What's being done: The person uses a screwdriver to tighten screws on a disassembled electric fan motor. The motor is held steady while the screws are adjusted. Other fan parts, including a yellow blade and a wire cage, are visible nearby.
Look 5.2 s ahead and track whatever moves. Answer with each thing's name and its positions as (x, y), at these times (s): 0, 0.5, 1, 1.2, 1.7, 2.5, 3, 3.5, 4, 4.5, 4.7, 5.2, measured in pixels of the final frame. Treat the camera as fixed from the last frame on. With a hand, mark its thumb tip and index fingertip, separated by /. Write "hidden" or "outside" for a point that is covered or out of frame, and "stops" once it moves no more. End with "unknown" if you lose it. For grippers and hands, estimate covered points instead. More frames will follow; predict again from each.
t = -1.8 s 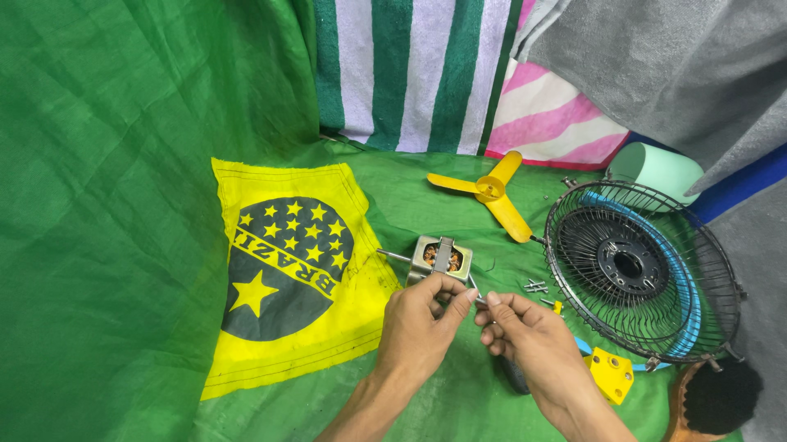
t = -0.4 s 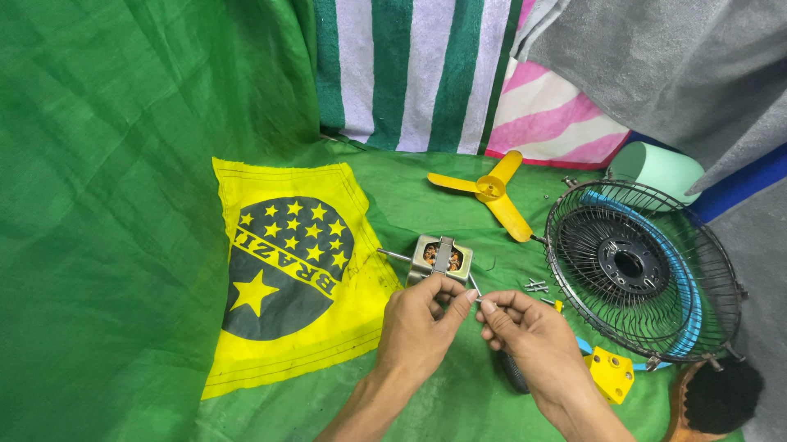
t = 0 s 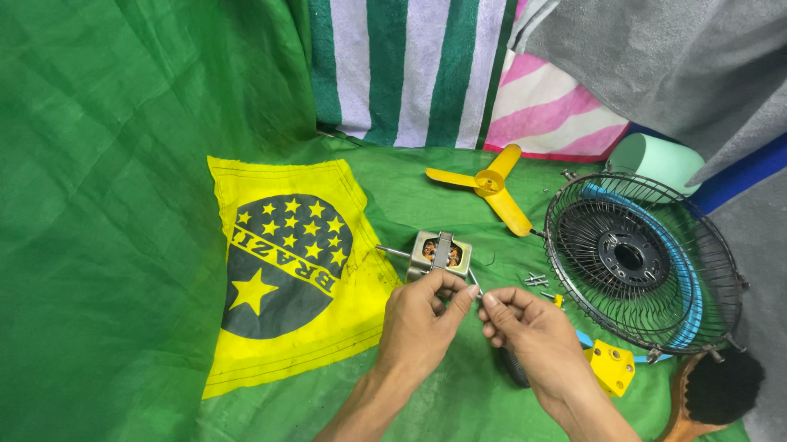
long silver screw: (480, 293) (480, 294) (503, 276) (494, 265) (474, 257) (472, 271) (467, 296) (466, 294) (488, 269) (465, 270) stops
left hand: (474, 292)/(464, 293) (474, 290)/(464, 293) (427, 242)/(425, 251) (414, 221)/(407, 236) (416, 218)/(413, 231) (418, 263)/(422, 272) (412, 282)/(418, 289) (417, 281)/(421, 290) (412, 251)/(413, 256) (432, 269)/(432, 261) stops
right hand: (487, 304)/(479, 307) (485, 305)/(480, 298) (513, 282)/(499, 286) (505, 266)/(487, 271) (479, 251)/(464, 266) (479, 271)/(469, 279) (476, 297)/(471, 306) (477, 298)/(467, 297) (501, 276)/(494, 272) (484, 274)/(488, 271) (478, 270)/(485, 273) (479, 271)/(479, 280)

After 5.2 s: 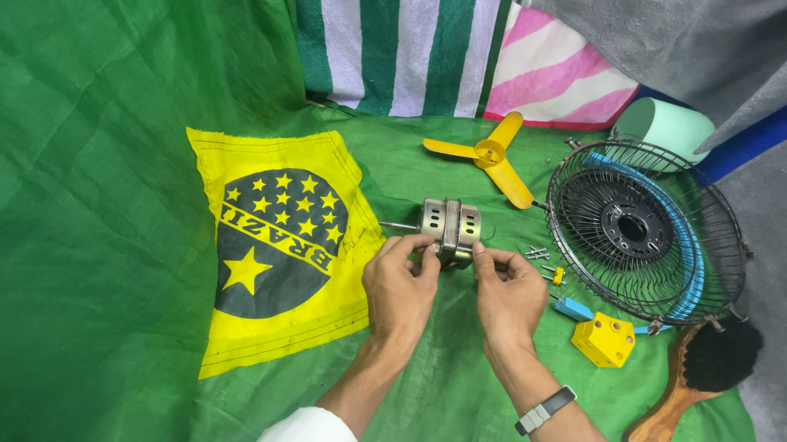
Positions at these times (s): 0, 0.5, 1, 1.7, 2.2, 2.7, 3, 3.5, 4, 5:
black-handled screwdriver: (528, 344) (528, 344) (528, 344) (528, 344) (528, 344) (528, 344) (528, 344) (528, 344) (528, 344) (502, 306)
right hand: (477, 247)/(478, 256) (467, 254)/(472, 251) (467, 252)/(472, 250) (461, 253)/(465, 249) (461, 255)/(465, 248) (459, 254)/(464, 247) (459, 254)/(464, 246) (459, 253)/(464, 245) (458, 255)/(463, 245) (490, 335)/(516, 309)

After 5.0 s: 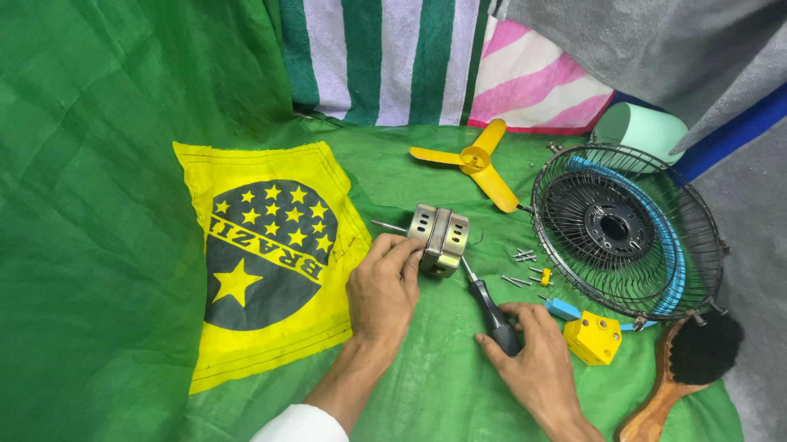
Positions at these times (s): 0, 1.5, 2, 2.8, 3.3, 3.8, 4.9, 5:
metal fan motor: (438, 238) (429, 226) (433, 220) stops
black-handled screwdriver: (491, 309) (457, 198) (484, 215) (541, 259) (538, 259) (536, 259) (518, 277) (519, 277)
long silver screw: (434, 252) (427, 238) (432, 232) (430, 233) (431, 234) (429, 234) stops
left hand: (419, 253)/(419, 242) (413, 244)/(414, 231) (416, 235)/(419, 221) (414, 235)/(415, 221) (414, 234)/(416, 221) (415, 235)/(416, 223) (410, 226)/(413, 213) (409, 227)/(412, 214)
right hand: (481, 339)/(505, 312) (516, 222)/(481, 218) (533, 239)/(525, 237) (604, 269)/(604, 256) (600, 269)/(600, 255) (596, 268)/(596, 255) (583, 301)/(576, 289) (584, 301)/(579, 290)

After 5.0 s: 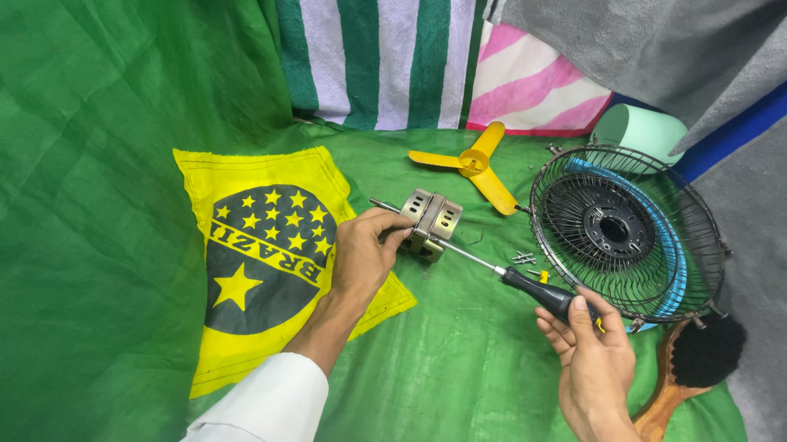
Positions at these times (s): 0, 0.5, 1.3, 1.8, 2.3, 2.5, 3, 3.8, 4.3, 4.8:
right hand: (582, 303)/(578, 292) (580, 304)/(577, 288) (590, 293)/(574, 284) (592, 296)/(556, 307) (580, 305)/(571, 289) (588, 294)/(567, 306) (576, 306)/(570, 295) (571, 308)/(574, 280) (577, 304)/(583, 278) (586, 301)/(590, 275)

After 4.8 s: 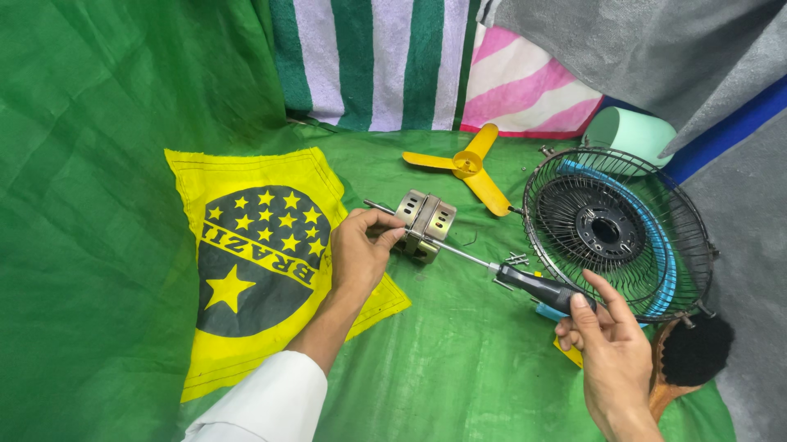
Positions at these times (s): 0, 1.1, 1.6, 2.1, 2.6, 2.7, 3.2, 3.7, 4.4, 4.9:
right hand: (578, 303)/(583, 276) (572, 305)/(568, 287) (567, 305)/(564, 286) (565, 305)/(561, 288) (570, 307)/(564, 285) (562, 312)/(564, 280) (572, 306)/(566, 287) (574, 301)/(559, 299) (570, 309)/(563, 294) (568, 300)/(560, 296)

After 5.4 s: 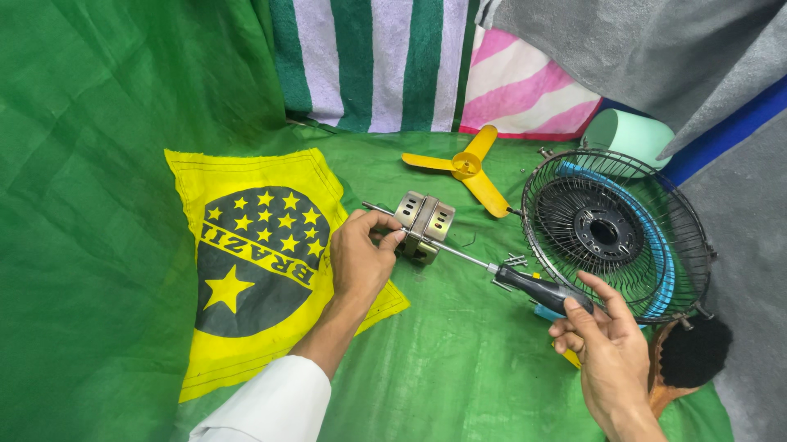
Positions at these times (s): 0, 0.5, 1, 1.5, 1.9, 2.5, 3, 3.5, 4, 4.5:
right hand: (571, 302)/(576, 275) (565, 316)/(559, 289) (565, 311)/(563, 283) (578, 302)/(569, 284) (582, 300)/(577, 279) (587, 300)/(569, 296) (577, 308)/(564, 283) (582, 296)/(565, 284) (577, 299)/(567, 283) (575, 298)/(566, 281)

